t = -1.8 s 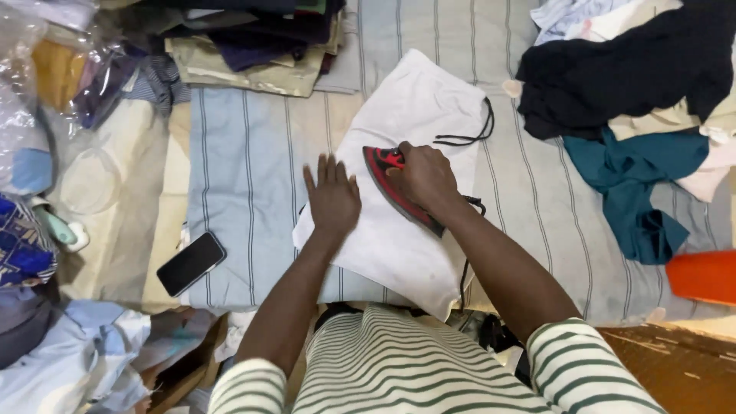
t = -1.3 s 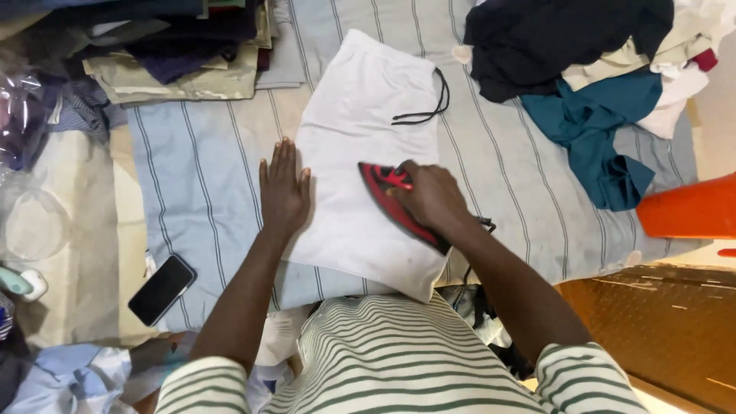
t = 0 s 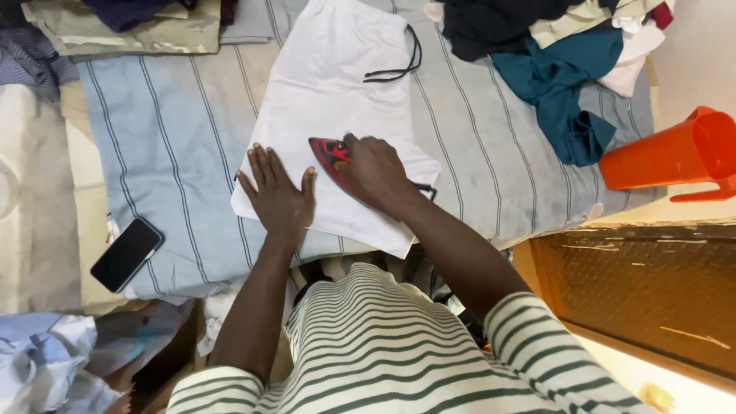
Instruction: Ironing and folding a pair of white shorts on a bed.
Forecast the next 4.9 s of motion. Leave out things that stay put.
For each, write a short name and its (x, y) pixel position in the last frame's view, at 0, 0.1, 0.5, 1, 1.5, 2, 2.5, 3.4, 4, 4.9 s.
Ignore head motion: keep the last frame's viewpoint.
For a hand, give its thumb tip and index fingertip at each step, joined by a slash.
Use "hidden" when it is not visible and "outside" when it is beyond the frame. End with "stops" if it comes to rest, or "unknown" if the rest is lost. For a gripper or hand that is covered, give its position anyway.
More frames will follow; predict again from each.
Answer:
white shorts with black drawstring: (339, 127) (339, 127) (339, 127) (345, 134) (341, 132) (341, 134) (332, 131) (351, 156) (351, 170) (332, 167)
red and black iron: (348, 168) (364, 165) (396, 194) (372, 234) (403, 199) (495, 189) (510, 156) (496, 145) (403, 138) (290, 99)
left hand: (310, 170)/(267, 151) (308, 170)/(260, 153) (266, 166)/(230, 160) (242, 161)/(233, 170) (247, 163)/(240, 173) (238, 174)/(233, 176) (233, 193)/(232, 188) (377, 119)/(372, 115) (343, 93)/(343, 68) (274, 205)/(264, 221)
right hand: (341, 165)/(352, 147) (363, 159)/(374, 140) (370, 195)/(380, 171) (363, 237)/(368, 212) (395, 193)/(415, 178) (487, 164)/(511, 149) (396, 200)/(404, 200) (486, 136)/(506, 121) (392, 132)/(412, 124) (276, 87)/(292, 71)

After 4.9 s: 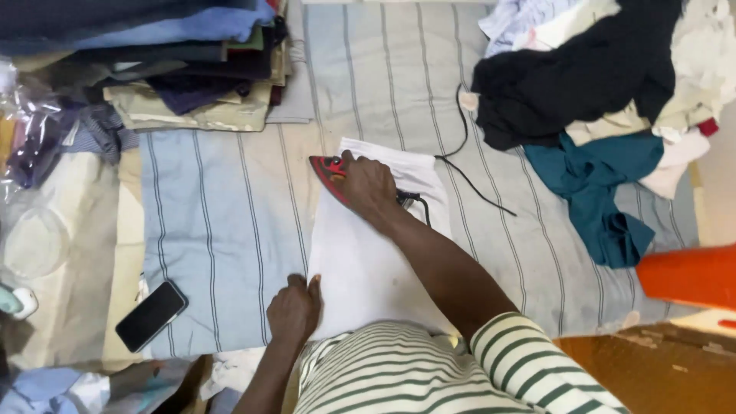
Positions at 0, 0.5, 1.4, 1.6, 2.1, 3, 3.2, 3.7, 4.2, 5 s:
white shorts with black drawstring: (377, 247) (382, 241) (373, 232) (373, 232) (373, 232) (373, 232) (373, 232) (391, 229) (389, 234) (381, 233)
red and black iron: (347, 184) (338, 234) (395, 185) (362, 173) (404, 208) (428, 232) (430, 242) (453, 271) (524, 229) (522, 240)
left hand: (317, 276)/(304, 290) (308, 296)/(310, 301) (363, 241)/(328, 215) (348, 185)/(330, 165) (330, 173)/(318, 156) (311, 230)/(297, 235) (314, 245)/(297, 245) (298, 289)/(292, 292) (302, 321)/(298, 329) (276, 233)/(284, 225)
right hand: (336, 172)/(351, 158) (323, 230)/(338, 215) (373, 182)/(390, 163) (359, 172)/(375, 156) (389, 209)/(409, 195) (419, 209)/(444, 209) (420, 227)/(444, 222) (446, 263)/(467, 253) (520, 243)/(544, 237) (506, 255)/(495, 250)

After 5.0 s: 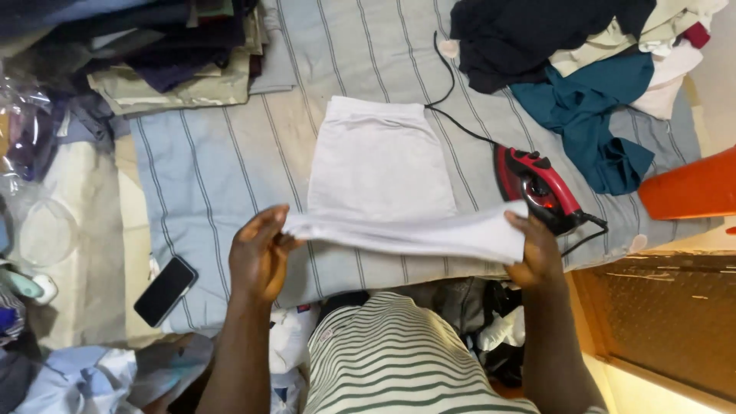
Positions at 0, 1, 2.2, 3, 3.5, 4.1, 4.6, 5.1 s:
white shorts with black drawstring: (385, 184) (380, 166) stops
red and black iron: (535, 187) (535, 187) (316, 174) (373, 166) (391, 159) (394, 156) (452, 151) (340, 192)
left hand: (283, 200)/(290, 192) (319, 213)/(303, 212) (322, 242)/(296, 230) (342, 169)/(319, 148) (306, 181)/(273, 167) (340, 163)/(314, 133) (346, 163)/(319, 131) (275, 216)/(252, 206)
right hand: (514, 199)/(502, 196) (463, 203)/(473, 213) (297, 177)/(316, 165) (365, 168)/(376, 150) (369, 163)/(384, 147) (393, 160)/(407, 136) (441, 128)/(466, 122) (319, 184)/(330, 168)

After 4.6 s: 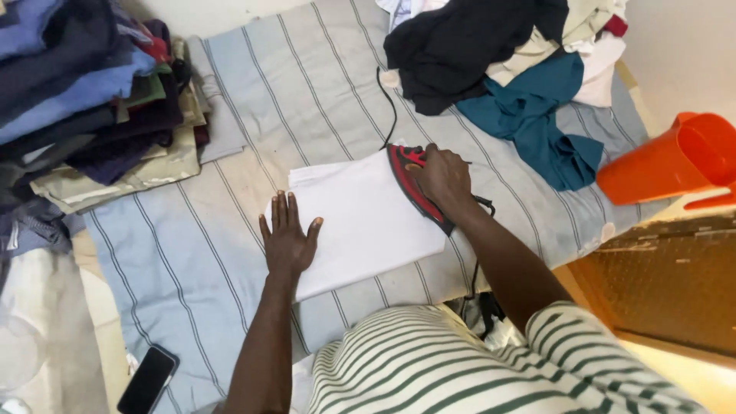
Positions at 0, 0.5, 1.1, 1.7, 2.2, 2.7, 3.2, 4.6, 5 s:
white shorts with black drawstring: (357, 224) (357, 224) (357, 224) (357, 224) (357, 224) (357, 224) (367, 196) (358, 233) (359, 224)
red and black iron: (420, 184) (320, 249) (365, 222) (388, 174) (413, 162) (443, 194) (511, 169) (511, 169) (497, 167)
left hand: (320, 218)/(288, 192) (260, 287)/(235, 282) (312, 228)/(275, 217) (319, 205)/(276, 196) (309, 198)/(267, 192) (318, 169)/(285, 159) (319, 182)/(304, 170) (393, 258)/(376, 239) (393, 239)/(387, 231)
right hand: (403, 166)/(426, 155) (297, 247)/(305, 228) (367, 226)/(377, 208) (375, 162)/(393, 150) (403, 153)/(424, 145) (440, 179)/(461, 167) (415, 154)/(436, 137) (508, 157)/(524, 136) (478, 156)/(487, 137)

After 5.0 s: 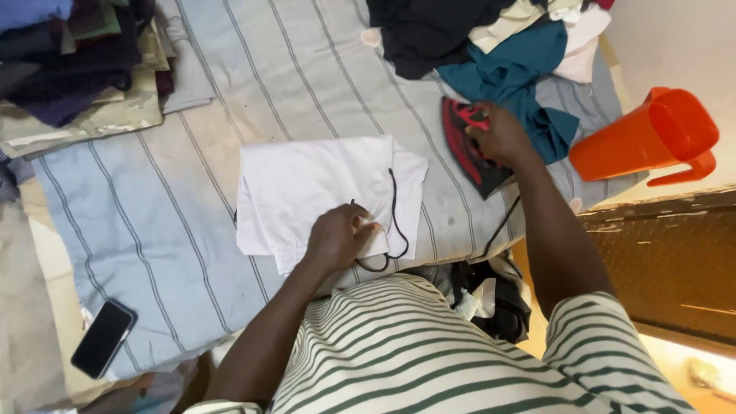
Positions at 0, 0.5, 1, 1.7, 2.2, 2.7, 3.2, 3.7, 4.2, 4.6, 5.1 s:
white shorts with black drawstring: (328, 201) (324, 201) (324, 201) (324, 201) (324, 201) (324, 201) (324, 201) (313, 196) (323, 197) stops
red and black iron: (475, 144) (439, 189) (296, 174) (342, 164) (247, 205) (222, 184) (336, 146) (205, 220) (231, 189) (319, 150) (328, 201)
left hand: (363, 218)/(357, 209) (259, 150)/(242, 154) (232, 175)/(224, 169) (257, 185)/(228, 168) (246, 256)/(240, 255) (224, 208)/(219, 207) (275, 164)/(237, 144) (229, 240)/(230, 250) (223, 199)/(223, 199) (271, 163)/(244, 141) (263, 158)/(245, 143)
right hand: (456, 132)/(466, 112) (441, 169)/(461, 162) (276, 172)/(288, 151) (313, 159)/(328, 142) (243, 206)/(249, 185) (228, 184)/(235, 165) (337, 132)/(356, 121) (221, 211)/(229, 188) (260, 184)/(266, 162) (341, 139)/(359, 123) (348, 220)/(353, 194)

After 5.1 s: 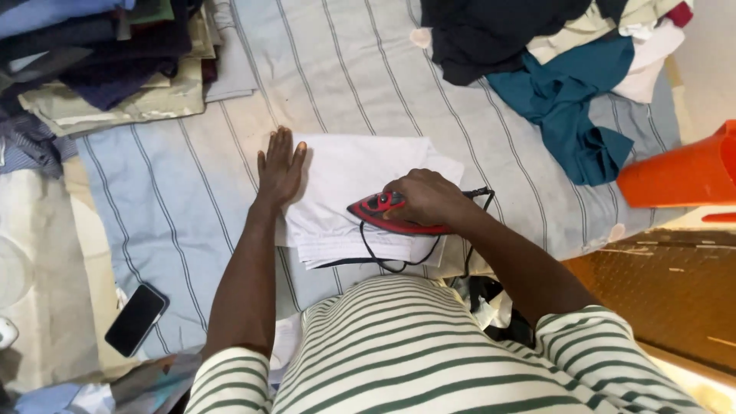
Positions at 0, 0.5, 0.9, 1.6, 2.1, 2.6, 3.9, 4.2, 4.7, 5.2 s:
white shorts with black drawstring: (362, 198) (362, 198) (362, 198) (356, 200) (351, 188) (341, 108) (354, 169) stops
red and black iron: (397, 213) (503, 181) (515, 217) (544, 229) (538, 195) (538, 195) (230, 176) (267, 184) (424, 114) (446, 145)
left hand: (300, 151)/(281, 134) (301, 148)/(278, 130) (286, 151)/(263, 158) (283, 146)/(277, 153) (286, 151)/(270, 145) (245, 169)/(232, 145) (291, 250)/(292, 255) (272, 194)/(261, 189) (312, 162)/(277, 137) (308, 164)/(272, 139)
right hand: (387, 223)/(391, 196) (446, 171)/(468, 176) (457, 206)/(478, 209) (505, 194)/(527, 185) (400, 142)/(406, 128) (459, 120)/(463, 106) (257, 165)/(260, 147) (313, 166)/(324, 140) (418, 102)/(438, 88) (425, 141)/(445, 122)

